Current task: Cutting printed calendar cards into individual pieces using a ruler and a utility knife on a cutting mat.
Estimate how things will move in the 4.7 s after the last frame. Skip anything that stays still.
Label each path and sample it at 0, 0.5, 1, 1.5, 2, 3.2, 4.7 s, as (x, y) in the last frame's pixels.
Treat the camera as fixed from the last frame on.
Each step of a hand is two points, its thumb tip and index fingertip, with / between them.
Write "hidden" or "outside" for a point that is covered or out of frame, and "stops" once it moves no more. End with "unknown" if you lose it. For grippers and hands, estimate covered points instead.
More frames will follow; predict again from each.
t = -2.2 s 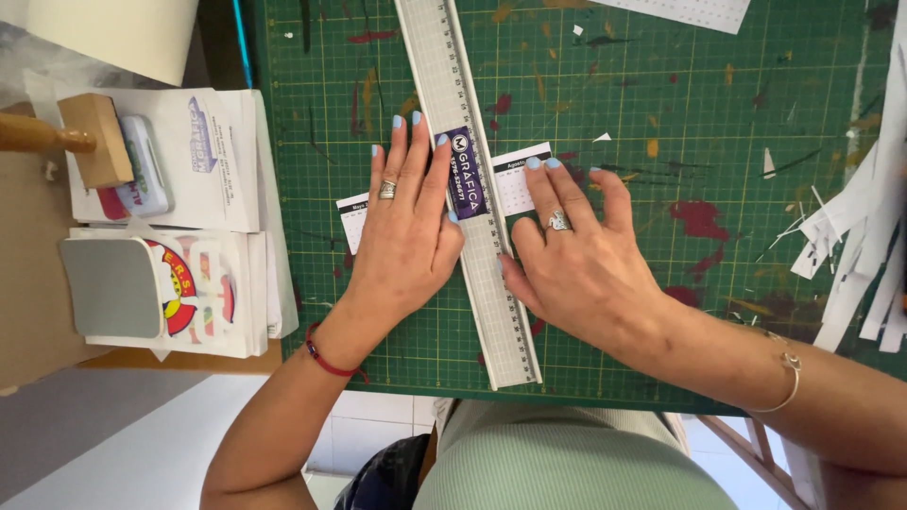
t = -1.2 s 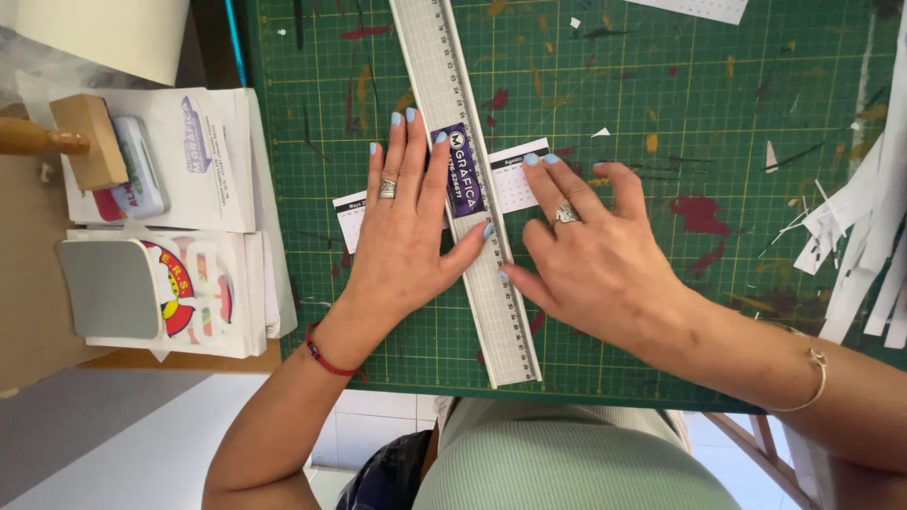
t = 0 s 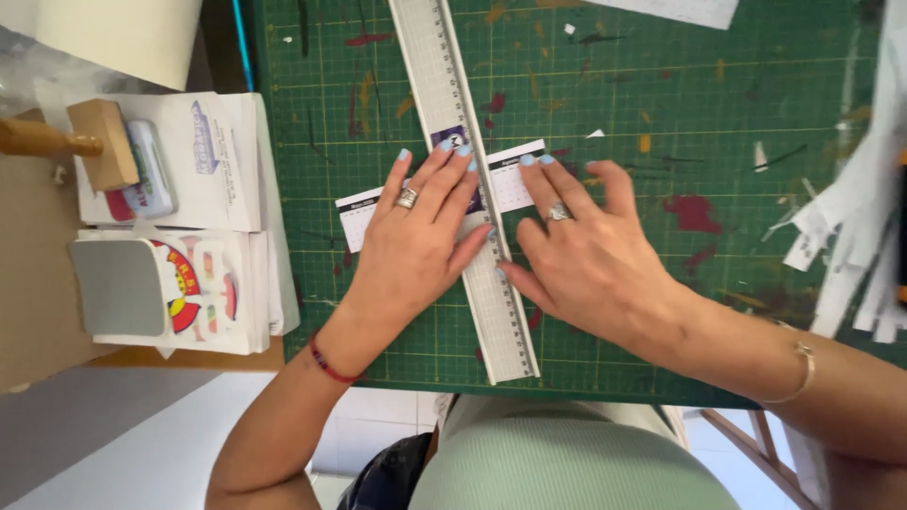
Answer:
black and orange utility knife: hidden outside (810, 222) (531, 214) (518, 224) (529, 267) (527, 226)
stack of August calendar cards: (517, 174) (544, 194) stops
left hand: (489, 224)/(475, 176) (492, 250)/(480, 179) (494, 245)/(476, 171) (493, 246)/(475, 170) (485, 212)/(471, 181) (480, 223)/(464, 175) (495, 227)/(467, 174)
right hand: (502, 264)/(544, 236) outside (822, 272)/(825, 186) (562, 248)/(536, 179) (558, 266)/(522, 195) (572, 311)/(533, 241) (556, 259)/(531, 193)

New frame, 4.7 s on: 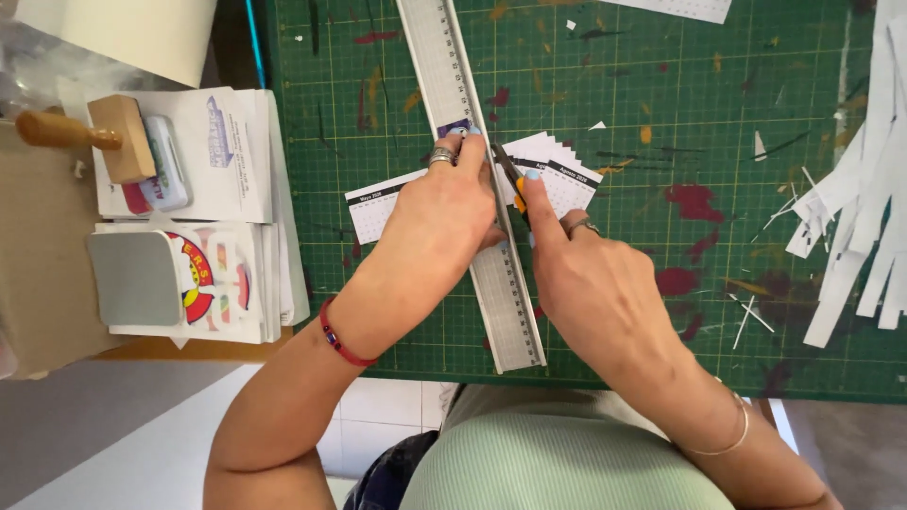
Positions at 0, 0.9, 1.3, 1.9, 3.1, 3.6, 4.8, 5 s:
black and orange utility knife: (531, 215) (542, 276) (545, 280) (566, 277) (554, 261) (554, 260) (528, 269) (555, 244)
left hand: (500, 219)/(472, 167) (499, 229)/(468, 179) (498, 230)/(470, 177) (502, 236)/(474, 164) (501, 238)/(477, 161) (480, 210)/(477, 165) (369, 244)/(394, 216) (373, 245)/(396, 215)
right hand: (560, 247)/(535, 182) (578, 313)/(544, 244) (558, 312)/(548, 251) (590, 311)/(570, 247) (584, 294)/(557, 229) (595, 295)/(559, 227) (569, 302)/(530, 238) (542, 281)/(563, 221)

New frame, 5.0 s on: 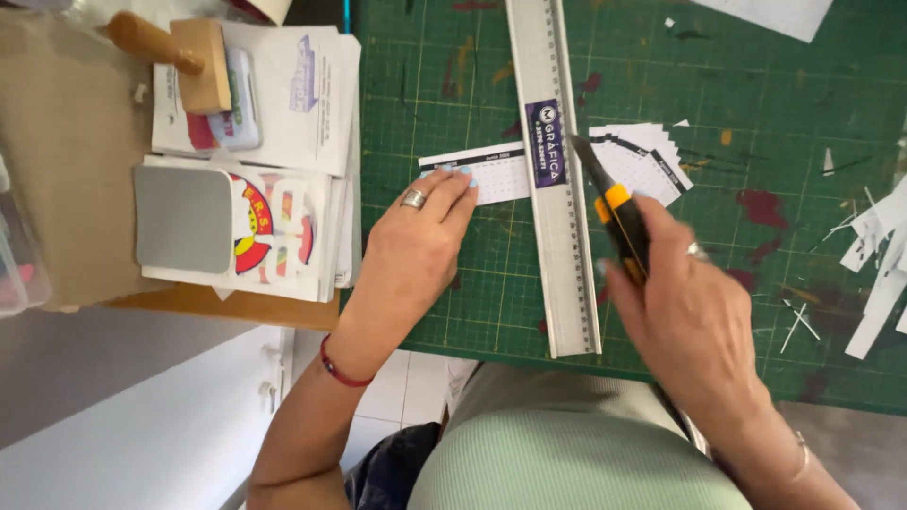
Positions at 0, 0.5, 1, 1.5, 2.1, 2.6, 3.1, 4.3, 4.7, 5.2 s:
clear ruler with purple sticker: (548, 147) (547, 150) (496, 167) (491, 168) (487, 173) (487, 172) (487, 174) (492, 168) stops
black and orange utility knife: (626, 234) (588, 243) (539, 263) (535, 276) (523, 294) (521, 296) (520, 299) (518, 295) (532, 297) (574, 198)
left hand: (439, 217)/(469, 189) (455, 211)/(472, 191) (451, 207)/(474, 186) (445, 205)/(475, 186) (434, 200)/(475, 182) (439, 199)/(477, 182) (441, 197)/(479, 181) (453, 200)/(478, 183) (497, 211)/(496, 178) (510, 222)/(511, 160)
right hand: (609, 269)/(638, 213) (590, 254)/(610, 252) (540, 278)/(560, 257) (536, 291)/(559, 275) (532, 305)/(558, 301) (529, 308)/(560, 303) (532, 310)/(558, 303) (528, 308)/(556, 301) (536, 313)/(569, 303) (593, 248)/(582, 171)

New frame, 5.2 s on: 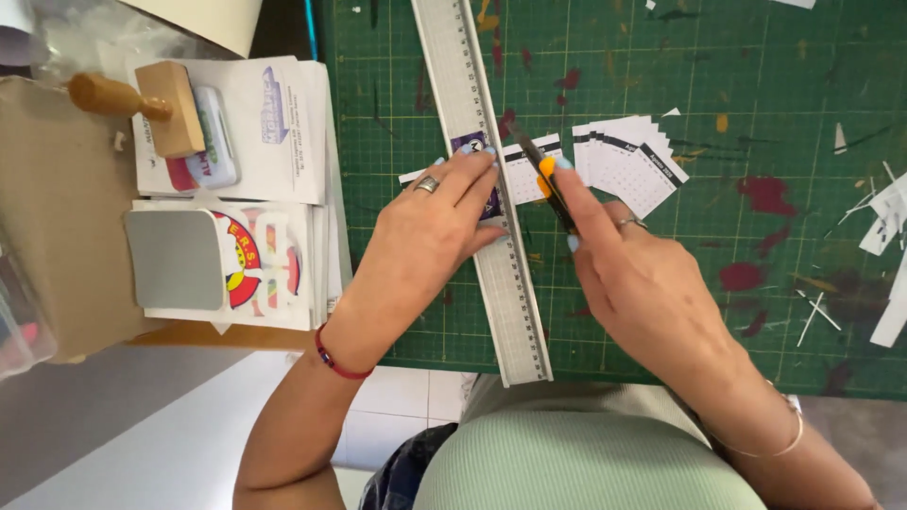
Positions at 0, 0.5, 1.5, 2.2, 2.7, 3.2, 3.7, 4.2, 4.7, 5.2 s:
black and orange utility knife: (561, 203) (535, 208) (548, 254) (569, 284) (546, 212) (548, 245) (558, 271) (569, 282) (819, 190) (848, 170)
left hand: (499, 230)/(493, 168) (506, 222)/(486, 165) (504, 218)/(480, 174) (503, 231)/(480, 169) (502, 230)/(476, 174) (504, 226)/(481, 168) (502, 226)/(479, 171) (503, 228)/(481, 171) (505, 232)/(482, 176) (512, 206)/(490, 172)
right hand: (586, 253)/(568, 174) (565, 254)/(532, 184) (573, 303)/(541, 231) (590, 337)/(560, 261) (569, 255)/(541, 184) (570, 297)/(536, 220) (587, 321)/(546, 247) (593, 334)/(560, 261) (823, 250)/(835, 162) (693, 188)/(692, 122)

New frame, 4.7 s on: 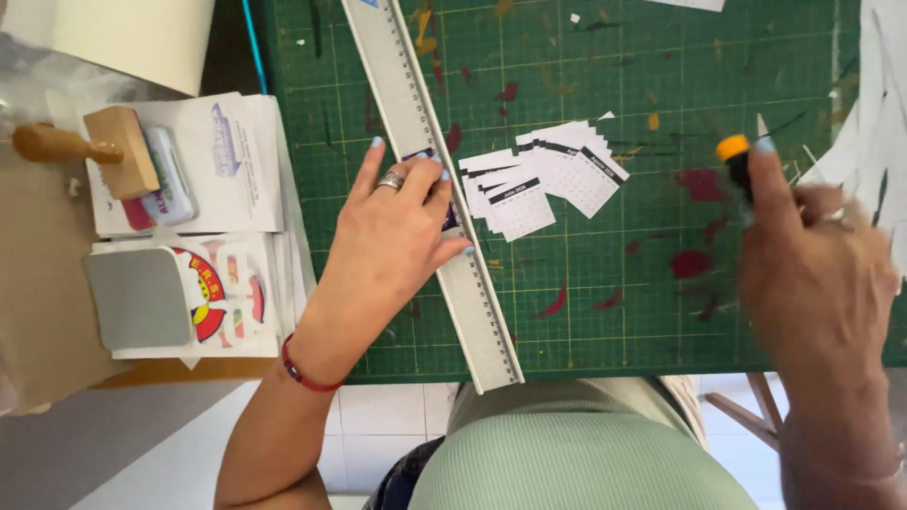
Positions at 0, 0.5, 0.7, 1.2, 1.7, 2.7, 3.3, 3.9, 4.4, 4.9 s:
black and orange utility knife: (745, 177) (771, 166) stops
stack of August calendar cards: (577, 166) (577, 166) (565, 169) (563, 170) (564, 169) (607, 132) (520, 204) (511, 199) (508, 204) (504, 205)
stack of July calendar cards: (509, 195) (509, 195) (509, 195) (509, 195) (509, 195) (509, 195) (509, 195) (477, 220) (477, 225) (473, 227)
left hand: (466, 241)/(437, 189) (469, 216)/(445, 185) (470, 216)/(445, 185) (463, 206)/(443, 183) (509, 240)/(439, 185) (491, 208)/(441, 186) (461, 207)/(441, 184) (446, 204)/(441, 183) (445, 204)/(442, 185) (461, 211)/(440, 183)
right hand: (761, 233)/(759, 150) (636, 184)/(628, 123) (585, 178)/(562, 108) (579, 177)/(555, 120) (576, 173)/(563, 126) (621, 141)/(619, 114) (545, 212)/(533, 198) (534, 190)/(501, 162) (537, 199)/(494, 168) (532, 207)/(484, 152)

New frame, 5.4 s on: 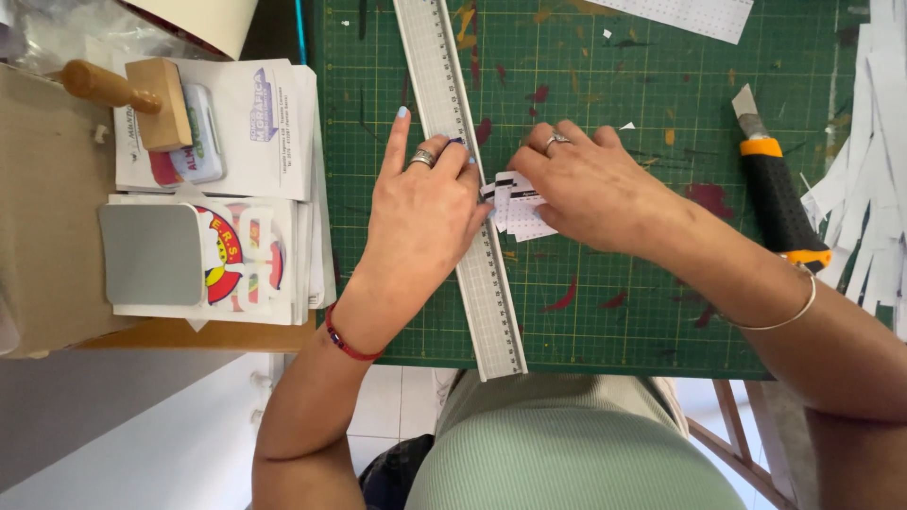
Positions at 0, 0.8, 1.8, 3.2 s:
stack of August calendar cards: (529, 200) (579, 166) (584, 168) (614, 179)
left hand: (487, 207)/(467, 175) (468, 174)/(469, 167) (570, 181)/(567, 166) (578, 183)/(575, 184)
right hand: (548, 206)/(523, 174) (602, 177)/(580, 161) (616, 190)/(589, 129) (631, 195)/(639, 141)

